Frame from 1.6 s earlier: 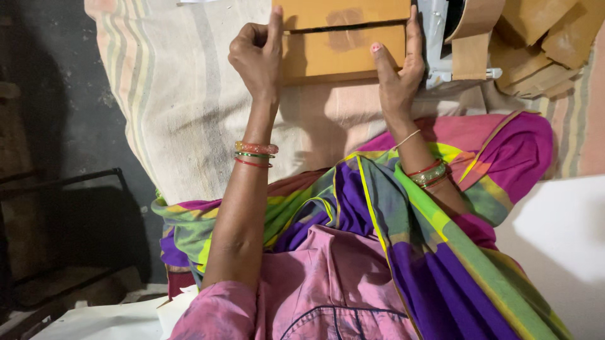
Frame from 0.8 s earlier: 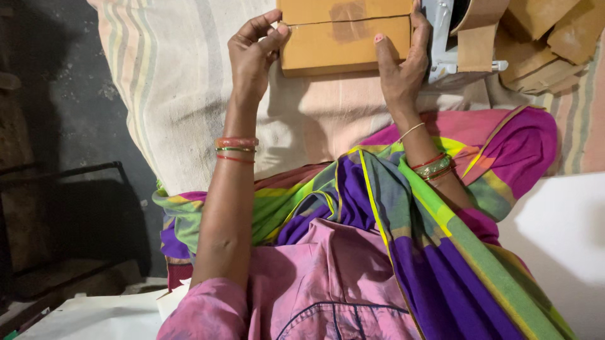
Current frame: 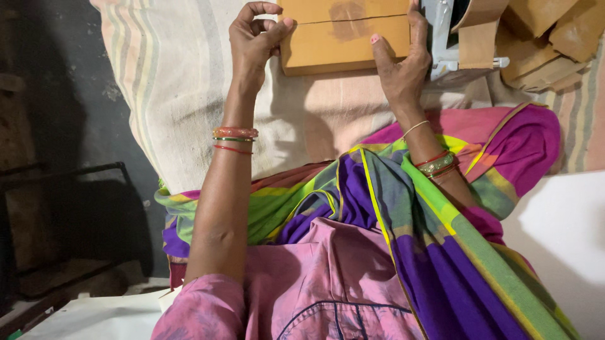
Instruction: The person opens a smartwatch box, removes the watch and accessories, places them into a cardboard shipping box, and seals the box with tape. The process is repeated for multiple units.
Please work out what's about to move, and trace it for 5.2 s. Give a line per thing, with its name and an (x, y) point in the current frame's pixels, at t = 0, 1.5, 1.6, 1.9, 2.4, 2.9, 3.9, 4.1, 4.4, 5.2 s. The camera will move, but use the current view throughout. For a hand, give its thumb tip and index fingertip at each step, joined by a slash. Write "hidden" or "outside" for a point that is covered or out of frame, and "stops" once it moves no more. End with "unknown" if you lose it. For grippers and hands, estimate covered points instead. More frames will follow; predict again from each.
piece of brown tape: hidden hidden hidden hidden hidden hidden hidden hidden (470, 82) (447, 71)
left hand: (289, 21)/(276, 12) (361, 70)/(373, 16) (365, 67)/(380, 7) (369, 66)/(383, 5) (379, 58)/outside (375, 59)/(381, 1) (371, 69)/(380, 4) (372, 69)/(382, 4) (371, 67)/(382, 4) (372, 68)/(366, 12)
right hand: (378, 39)/(409, 8) (392, 42)/(408, 16) (392, 43)/(409, 18) (387, 44)/(409, 16) (381, 49)/(408, 19) (382, 52)/(406, 18) (475, 36)/(476, 55) (494, 66)/(494, 82) (478, 79)/(474, 88) (456, 71)/(459, 74)

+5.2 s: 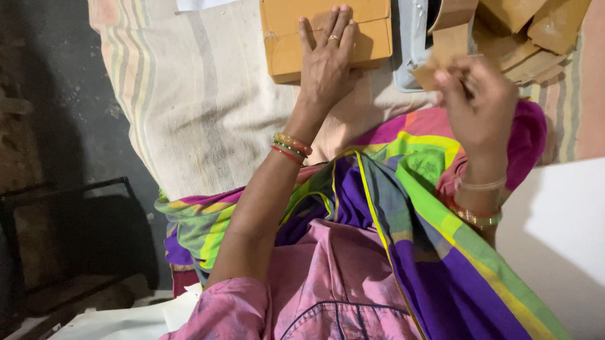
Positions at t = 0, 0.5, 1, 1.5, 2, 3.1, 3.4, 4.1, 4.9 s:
piece of brown tape: (428, 73) (359, 24) (360, 22) stops
piece of brown tape: hidden hidden hidden hidden hidden hidden hidden (452, 83) (419, 88)
left hand: (360, 73)/(350, 20) (357, 73)/(344, 19) (361, 72)/(338, 17) (350, 52)/(334, 8) (348, 47)/(347, 13) (343, 82)/(288, 4) (343, 81)/(287, 5) (341, 81)/(290, 7) (331, 74)/outside
right hand: (437, 71)/(441, 75) (361, 22)/(370, 14) (382, 18)/(397, 8) (356, 51)/(362, 9) (361, 58)/(355, 47) (368, 59)/(381, 43) (452, 62)/(469, 53) (461, 76)/(463, 89) (430, 92)/(437, 88)

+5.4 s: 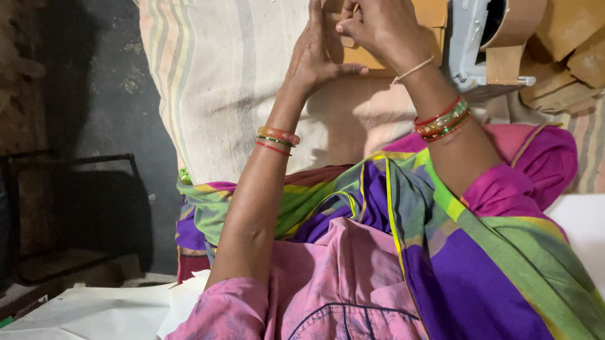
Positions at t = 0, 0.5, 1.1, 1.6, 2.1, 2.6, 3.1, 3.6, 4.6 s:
brown cardboard box with center seam: (383, 34) (384, 33) (380, 31) (382, 27) (379, 27) (376, 26) (384, 12) (374, 30) (368, 37)
left hand: (368, 72)/outside (368, 73)/outside (343, 57)/outside (368, 13)/outside unknown
right hand: (341, 26)/(350, 19) (345, 22)/(375, 13) (327, 49)/(330, 15) unknown

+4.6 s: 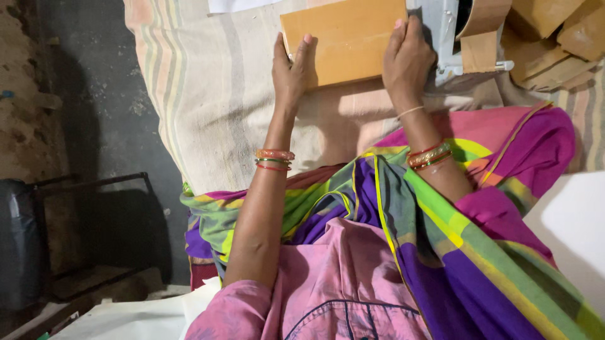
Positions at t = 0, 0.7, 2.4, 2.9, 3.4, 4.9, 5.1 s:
left hand: (306, 39)/(286, 33) (298, 41)/(291, 52) unknown
right hand: (399, 23)/(402, 24) (416, 45)/(421, 24) (367, 68)/(368, 57) (352, 52)/(352, 43) (337, 48)/(336, 43) (378, 24)/(379, 10) (378, 21)/(383, 2)

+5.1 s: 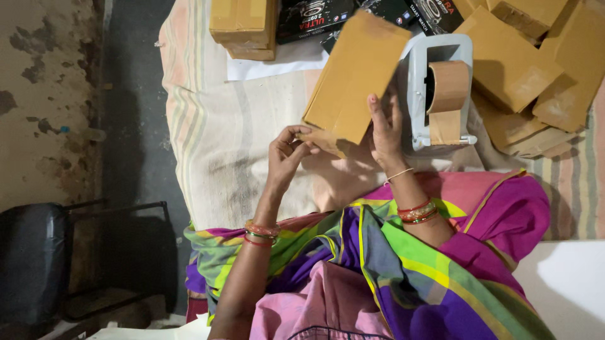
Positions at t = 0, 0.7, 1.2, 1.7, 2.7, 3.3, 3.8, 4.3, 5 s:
brown cardboard box with torn end flap: (357, 80) (297, 83) (289, 88) (288, 86) (274, 87) stops
black smartwatch box: (336, 40) (336, 40) (366, 35) (362, 40) (354, 103) (348, 102) (351, 98) (351, 98) (356, 99)
left hand: (308, 142)/(308, 132) (302, 145)/(296, 135) (287, 143)/(281, 140) (288, 144)/(281, 137) (331, 146)/(325, 121) (335, 118)/(339, 103) (335, 117)/(340, 105) (336, 113)/(343, 106) (338, 112)/(341, 100)
right hand: (369, 101)/(376, 83) (355, 80)/(359, 69) (364, 39)/(384, 44) (368, 22)/(386, 19) (341, 132)/(377, 85) (345, 128)/(363, 88) (344, 128)/(363, 88) (345, 126)/(361, 88) (350, 127)/(366, 87)

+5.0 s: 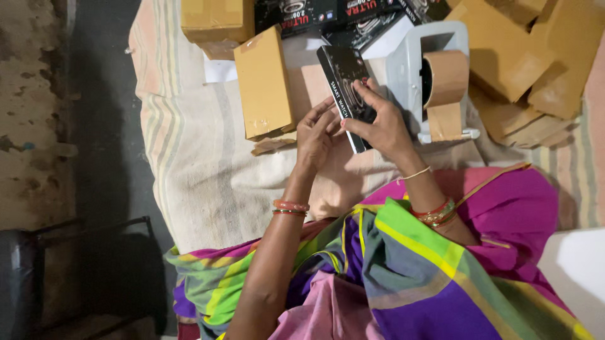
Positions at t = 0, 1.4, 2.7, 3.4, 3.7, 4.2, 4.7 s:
black smartwatch box: (349, 96) (340, 100) (332, 119) (338, 122) (340, 127) (344, 122) (350, 122)
left hand: (331, 110)/(333, 97) (322, 107)/(328, 93) (314, 108)/(307, 86) (322, 114)/(312, 87) (324, 116)/(310, 88) (317, 110)/(318, 87) (324, 111)/(320, 87)
right hand: (346, 125)/(359, 83) (332, 125)/(337, 84) (326, 121)/(322, 87) (319, 103)/(322, 79) (297, 100)/(299, 73) (303, 92)/(301, 74) (310, 87)/(309, 78)

